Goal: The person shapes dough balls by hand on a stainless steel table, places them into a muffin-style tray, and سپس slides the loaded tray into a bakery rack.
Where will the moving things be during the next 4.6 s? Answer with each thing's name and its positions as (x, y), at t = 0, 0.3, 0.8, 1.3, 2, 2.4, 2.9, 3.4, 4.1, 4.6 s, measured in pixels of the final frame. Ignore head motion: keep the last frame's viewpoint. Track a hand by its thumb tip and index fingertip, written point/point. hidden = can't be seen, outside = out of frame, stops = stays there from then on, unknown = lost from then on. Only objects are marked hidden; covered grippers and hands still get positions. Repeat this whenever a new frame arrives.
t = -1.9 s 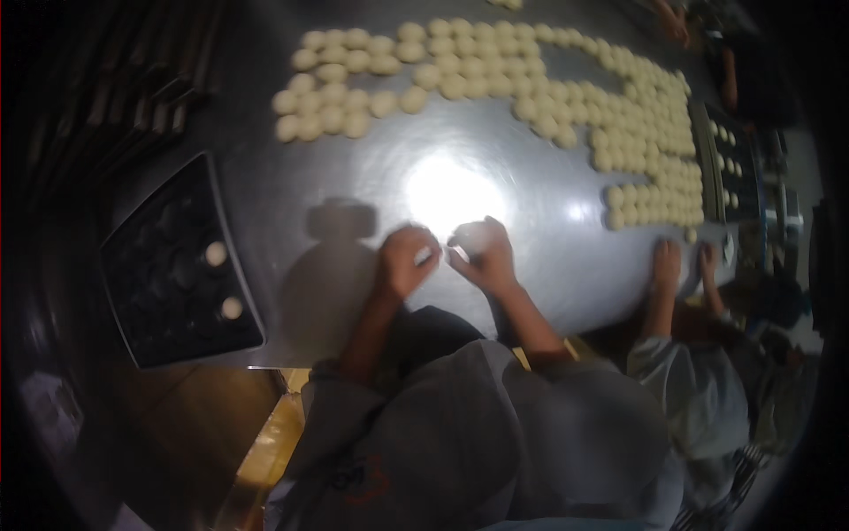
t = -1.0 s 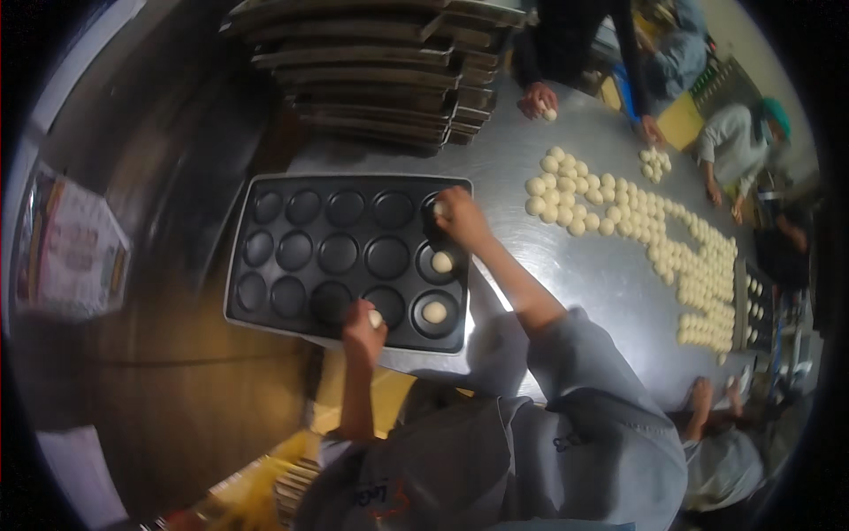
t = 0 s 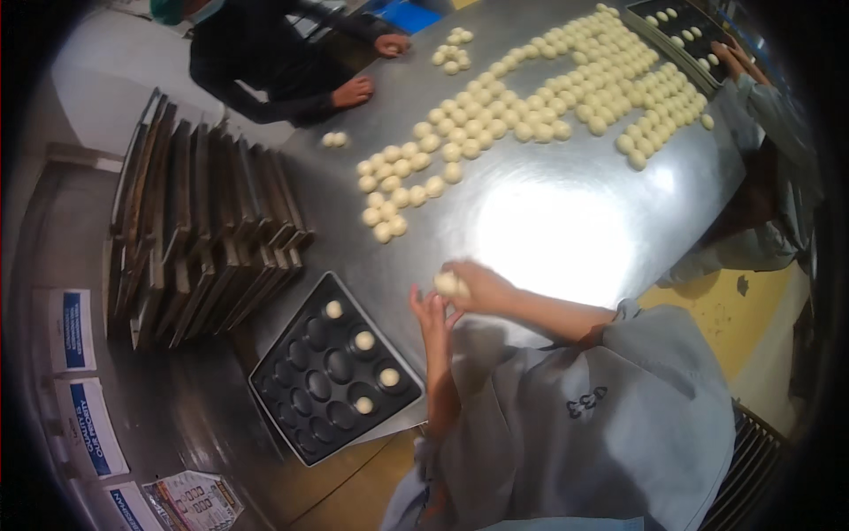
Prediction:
round dough ball: (363, 405) (363, 405) (363, 405) (363, 405) (363, 405) (363, 405) (363, 405) (363, 405) (343, 366) (341, 365)
round dough ball: (460, 287) (577, 244) (538, 224) (547, 288) (535, 261) (545, 233) (418, 288) (315, 331) stops
round dough ball: (444, 283) (454, 342) (453, 313) (492, 326) (496, 303) (486, 302) (387, 438) (343, 423) (351, 413) (343, 419)
left hand: (446, 304)/(427, 290) (461, 331)/(450, 318) (474, 313)/(468, 307) (487, 313)/(484, 311) (498, 301)/(488, 287) (490, 309)/(483, 288) (395, 438)/(374, 426) (352, 422)/(326, 414) (355, 406)/(333, 401) (373, 391)/(342, 397)
right hand: (455, 302)/(448, 270) (565, 253)/(558, 227) (539, 245)/(538, 232) (543, 284)/(544, 278) (534, 264)/(527, 251) (546, 244)/(537, 232) (346, 330)/(330, 318) (375, 385)/(353, 372) (362, 371)/(341, 357) (495, 260)/(495, 232)

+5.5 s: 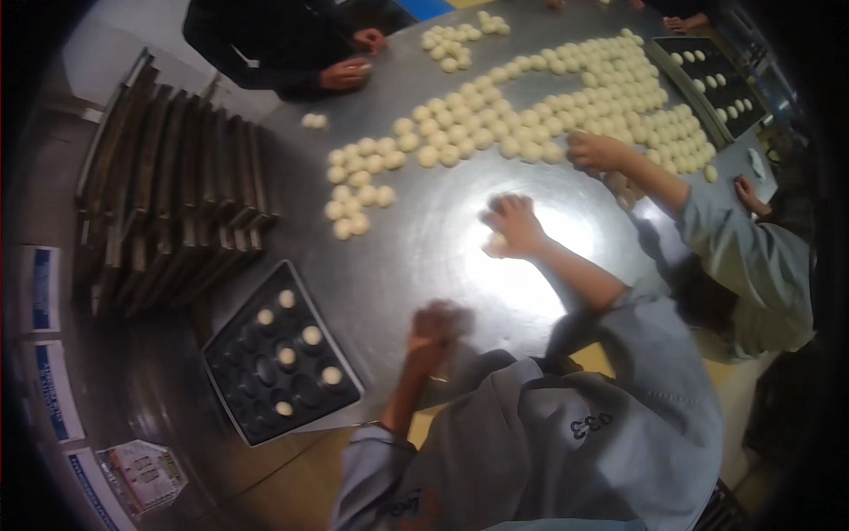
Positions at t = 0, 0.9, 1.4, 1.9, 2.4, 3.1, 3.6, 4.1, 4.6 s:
round dough ball: (497, 243) (489, 242) (533, 299) (542, 262) (508, 274) (406, 336) (304, 393) stops
round dough ball: hidden (446, 306) (439, 308) (432, 310) (464, 297) (390, 391) (270, 458) (263, 415) (262, 415)
left hand: (457, 329)/(456, 306) (460, 317)/(453, 311) (463, 332)/(461, 325) (447, 307)/(444, 300) (470, 295)/(468, 292) (400, 394)/(391, 368) (283, 457)/(260, 450) (274, 407)/(250, 398) (376, 266)/(338, 237)
right hand: (484, 252)/(481, 225) (491, 254)/(494, 248) (522, 292)/(523, 286) (530, 263)/(534, 253) (508, 273)/(512, 269) (422, 339)/(412, 314) (325, 386)/(306, 371) (409, 368)/(406, 346) (510, 271)/(516, 272)

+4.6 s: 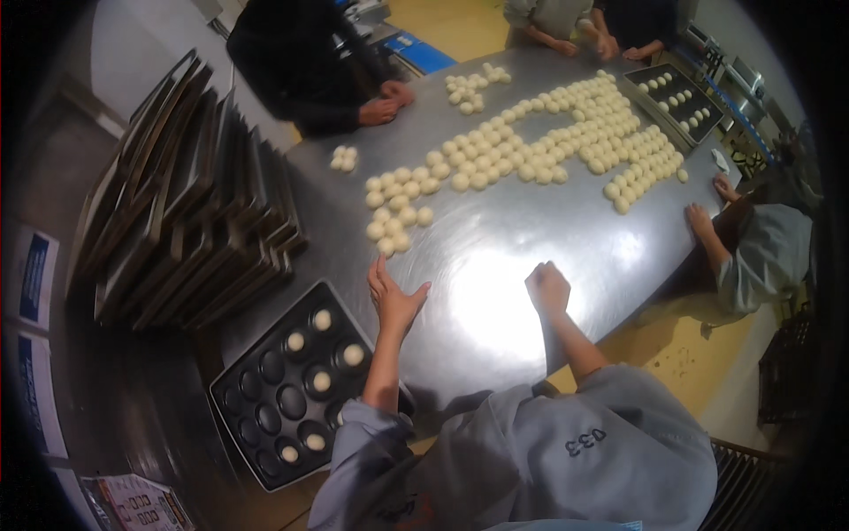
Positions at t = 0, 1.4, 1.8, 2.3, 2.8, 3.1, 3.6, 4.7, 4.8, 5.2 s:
round dough ball: hidden (543, 185) (526, 215) (478, 318) (555, 291) (558, 288) (562, 283) (539, 265) (524, 295) (542, 291)
round dough ball: hidden (547, 186) (527, 216) (475, 329) (456, 362) (457, 348) (458, 327) (473, 304) (496, 305) (497, 321)
round dough ball: hidden (551, 169) (527, 200) (520, 204) stops
round dough ball: hidden (553, 180) (538, 208) stops
oval dough ball: hidden (563, 195) (549, 218) stops
left hand: (418, 283)/(380, 257) (550, 210)/(528, 173) (527, 233)/(510, 204) (471, 337)/(463, 309) (454, 348)/(452, 335) (500, 363)/(498, 356) (473, 329)/(471, 322) (484, 311)/(482, 308) (500, 310)/(497, 306) (502, 322)/(490, 308)
right hand: (534, 278)/(539, 279) (518, 286)/(523, 289) (514, 285)/(521, 289) (504, 287)/(500, 284) (549, 290)/(552, 284) (534, 336)/(534, 323) (551, 289)/(554, 282) (532, 278)/(533, 270) (526, 299)/(526, 293) (539, 292)/(532, 279)

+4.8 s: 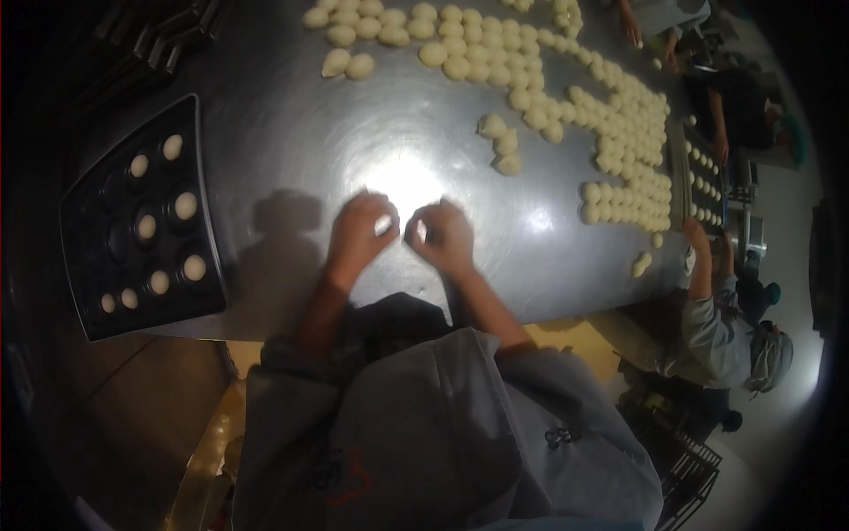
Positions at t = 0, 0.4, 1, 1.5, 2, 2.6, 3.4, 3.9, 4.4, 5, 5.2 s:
round dough ball: (423, 231) (448, 240) (452, 194) (125, 237) (115, 243) stops
round dough ball: (382, 224) (371, 240) (264, 257) (113, 355) (112, 249) (97, 260) stops
round dough ball: (492, 126) (492, 126) (492, 126) (492, 126) (492, 126) (492, 126) (341, 242) (345, 247) (343, 255) (307, 263) (362, 244)
round dough ball: (505, 143) (505, 143) (505, 143) (505, 143) (505, 143) (477, 191) (439, 257) (417, 252) (440, 230) (415, 225) (405, 223)
oval dough ball: (508, 165) (508, 165) (508, 165) (508, 165) (508, 165) (485, 206) (453, 262) (403, 264) (495, 227) stops
left hand: (386, 228)/(385, 222) (380, 244)/(375, 220) (278, 264)/(262, 226) (124, 354)/(103, 341) (121, 248)/(104, 232) (276, 273)/(274, 233) (352, 237)/(350, 226) (358, 249)/(355, 233) (355, 256)/(349, 244) (324, 258)/(325, 254) (360, 243)/(357, 237)
right hand: (424, 234)/(427, 228) (443, 235)/(446, 216) (445, 200)/(447, 174) (136, 241)/(124, 222) (260, 254)/(254, 228) (477, 149)/(516, 125) (431, 267)/(438, 223) (427, 236)/(426, 224) (433, 236)/(432, 225) (398, 261)/(392, 242) (377, 236)/(372, 215)

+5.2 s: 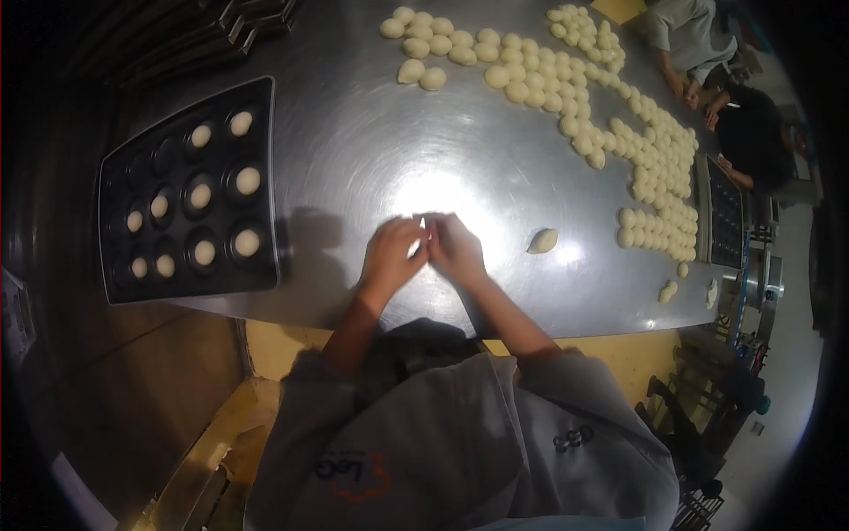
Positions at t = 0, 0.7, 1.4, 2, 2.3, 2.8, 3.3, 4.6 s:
round dough ball: (415, 246) (402, 217) (395, 204) (400, 238) (383, 226) (278, 242) (109, 297) (114, 226)
round dough ball: (466, 230) (431, 218) (431, 200) (453, 234) (459, 224) (484, 208) (157, 156) (160, 156)
left hand: (415, 242)/(414, 236) (405, 217)/(404, 213) (405, 201)/(401, 195) (411, 235)/(409, 213) (390, 236)/(384, 205) (289, 255)/(274, 222) (125, 294)/(107, 282) (367, 253)/(373, 209)
right hand: (433, 237)/(431, 216) (427, 227)/(435, 216) (427, 202)/(433, 194) (445, 232)/(448, 209) (449, 228)/(462, 194) (481, 201)/(487, 194) (175, 158)/(173, 138) (525, 221)/(570, 223)

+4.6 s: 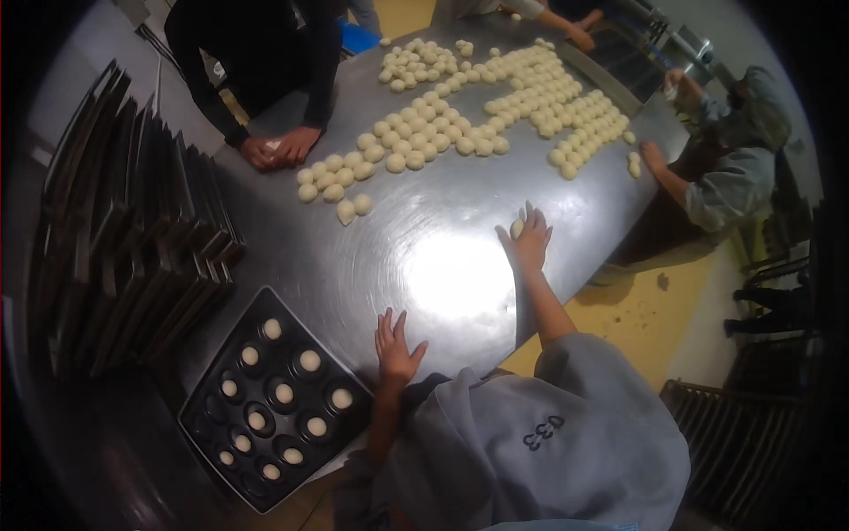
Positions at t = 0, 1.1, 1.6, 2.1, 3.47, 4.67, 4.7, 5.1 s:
oval dough ball: (517, 228) (451, 291) (525, 265) (486, 247) (517, 252) (506, 253) (507, 250) (376, 353)
round dough ball: hidden (397, 334) (429, 342) (448, 293) (427, 309) (444, 306) (445, 309) (360, 425)
left hand: (422, 343)/(402, 315) (414, 326)/(398, 309) (432, 329)/(428, 323) (456, 297)/(453, 294) (434, 305)/(429, 299) (451, 315)/(446, 303) (452, 320)/(447, 306) (375, 431)/(360, 414)
right hand: (498, 232)/(524, 204) (478, 307)/(465, 274) (514, 265)/(513, 260) (486, 262)/(489, 254) (506, 264)/(507, 256) (505, 259)/(496, 248) (506, 259)/(497, 247) (387, 354)/(373, 340)

